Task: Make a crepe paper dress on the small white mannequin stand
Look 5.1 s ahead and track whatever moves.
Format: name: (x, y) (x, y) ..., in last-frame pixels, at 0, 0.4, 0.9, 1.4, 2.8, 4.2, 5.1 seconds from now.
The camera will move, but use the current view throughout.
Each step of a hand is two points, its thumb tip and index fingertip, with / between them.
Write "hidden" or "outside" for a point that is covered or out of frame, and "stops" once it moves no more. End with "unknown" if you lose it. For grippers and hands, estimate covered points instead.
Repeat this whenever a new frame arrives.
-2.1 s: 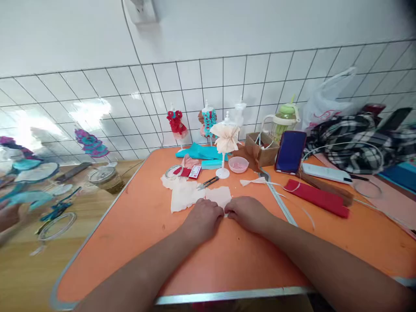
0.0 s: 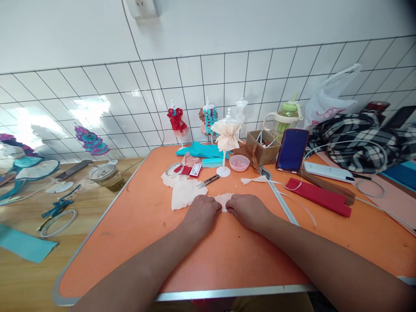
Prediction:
small cream crepe paper piece: (224, 202) (224, 204) (225, 206) (224, 208) (212, 195) (215, 188) (218, 190)
left hand: (218, 209)/(220, 213) (219, 208)/(221, 210) (220, 207)/(222, 210) (220, 211)/(224, 209) (204, 196)/(207, 202) (213, 192)/(215, 197) (210, 191)/(214, 194)
right hand: (233, 208)/(232, 214) (231, 208)/(231, 211) (230, 207)/(227, 206) (229, 206)/(231, 210) (225, 186)/(220, 181) (212, 197)/(212, 201) (212, 199)/(212, 199)

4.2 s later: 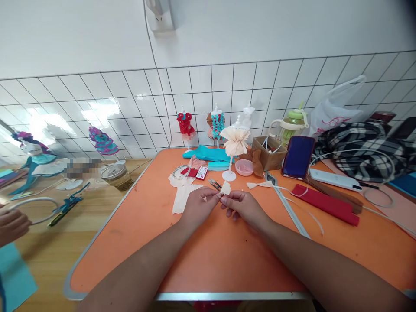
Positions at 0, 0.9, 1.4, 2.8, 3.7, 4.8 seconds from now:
small cream crepe paper piece: (224, 191) (226, 193) (236, 223) (238, 225) (229, 202) (230, 201)
left hand: (222, 194)/(223, 199) (219, 193)/(222, 197) (224, 216)/(234, 222) (224, 218)/(233, 221) (222, 204)/(225, 210) (225, 204)/(224, 208)
right hand: (222, 199)/(221, 203) (222, 202)/(220, 202) (234, 214)/(231, 215) (233, 218)/(232, 219) (229, 207)/(225, 197) (232, 208)/(223, 191)

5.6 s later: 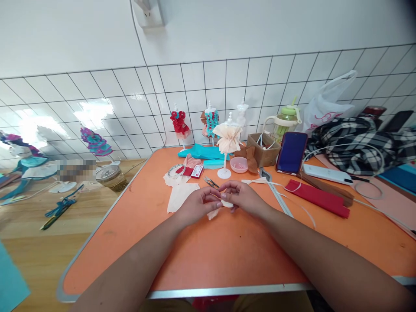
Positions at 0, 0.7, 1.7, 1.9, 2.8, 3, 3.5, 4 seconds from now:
small cream crepe paper piece: (223, 205) (220, 203) (226, 184) (225, 184) (229, 185) (232, 185) (229, 187) (225, 183)
left hand: (222, 204)/(221, 200) (220, 204)/(225, 212) (220, 175)/(223, 180) (224, 181)/(230, 185) (227, 188)/(231, 199) (227, 191)/(231, 201) (227, 192)/(229, 201) (217, 181)/(222, 188)
right hand: (221, 193)/(220, 191) (222, 201)/(222, 202) (225, 182)/(225, 187) (225, 181)/(225, 186) (226, 190)/(227, 182) (229, 194)/(225, 186) (237, 179)/(236, 183) (237, 182)/(234, 184)

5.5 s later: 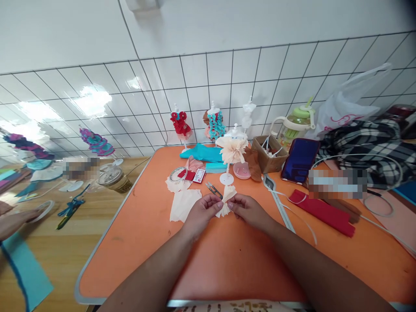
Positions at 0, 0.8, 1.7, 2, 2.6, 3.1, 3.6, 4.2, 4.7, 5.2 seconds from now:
small cream crepe paper piece: (226, 201) (230, 201) (224, 203) (226, 198) (228, 214) (226, 214) (221, 211) (220, 208) (225, 207) (228, 209)
left hand: (225, 203)/(221, 204) (209, 203)/(216, 196) (228, 208)/(228, 203) (217, 199)/(220, 194) (227, 214)/(220, 220) (230, 212)/(227, 204) (222, 202)/(224, 203) (219, 202)/(223, 198) (229, 210)/(223, 193) (233, 214)/(232, 208)
right hand: (229, 204)/(229, 209) (230, 204)/(231, 201) (228, 205)/(228, 202) (229, 203)/(230, 198) (226, 214)/(223, 203) (231, 202)/(233, 202) (230, 204)/(233, 204) (225, 208)/(229, 205) (227, 208)/(226, 202) (229, 212)/(226, 196)

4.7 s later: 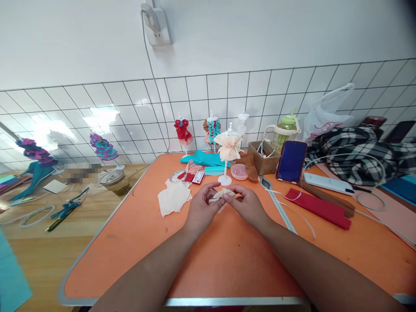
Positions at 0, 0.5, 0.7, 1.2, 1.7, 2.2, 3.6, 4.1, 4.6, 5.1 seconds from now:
small cream crepe paper piece: (222, 197) (225, 198) (225, 196) (229, 190) (256, 172) (242, 153) (231, 155) (232, 154) stops
white mannequin stand with cream paper dress: (228, 151) (228, 151) (228, 151) (228, 151) (225, 150) (226, 153) (229, 159) (230, 158) (235, 157) (235, 158)
left hand: (226, 198)/(220, 185) (229, 201)/(230, 198) (229, 202)/(228, 201) (226, 194)/(226, 187) (233, 159)/(230, 163) (226, 175)/(229, 185) (228, 182)/(234, 187) (229, 182)/(228, 196) (234, 179)/(243, 185) (235, 180)/(243, 186)
right hand: (224, 196)/(223, 193) (226, 199)/(223, 188) (227, 199)/(225, 195) (234, 183)/(231, 186) (262, 165)/(256, 168) (247, 144)/(245, 147) (236, 152)/(239, 154) (236, 151)/(243, 151) (243, 146)/(246, 153) (243, 147)/(248, 150)

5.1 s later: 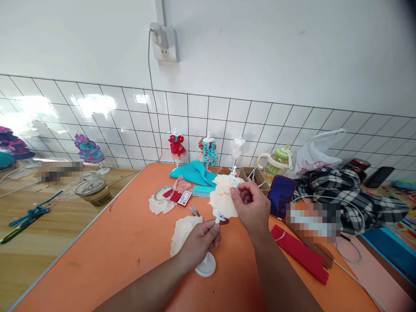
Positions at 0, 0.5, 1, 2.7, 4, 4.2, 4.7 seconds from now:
small cream crepe paper piece: (225, 194) (220, 197) (219, 196) (225, 198) (216, 194) (208, 174) (210, 171)
white mannequin stand with cream paper dress: (224, 200) (222, 199) (220, 199) (226, 200) (216, 196) (207, 176) (211, 172)
flat cream crepe paper sheets: (184, 233) (184, 233) (184, 233) (184, 233) (184, 233) (184, 233) (194, 241)
left hand: (221, 224)/(229, 226) (220, 224)/(225, 232) (218, 222)/(217, 237) (219, 226)/(218, 241) (213, 218)/(219, 221) (211, 195)/(214, 195) (216, 189)/(217, 186)
right hand: (234, 190)/(239, 192) (228, 200)/(229, 189) (226, 196)/(233, 189) (234, 194)/(247, 182) (248, 206)/(258, 185) (232, 227)/(228, 214) (210, 252)/(206, 249)

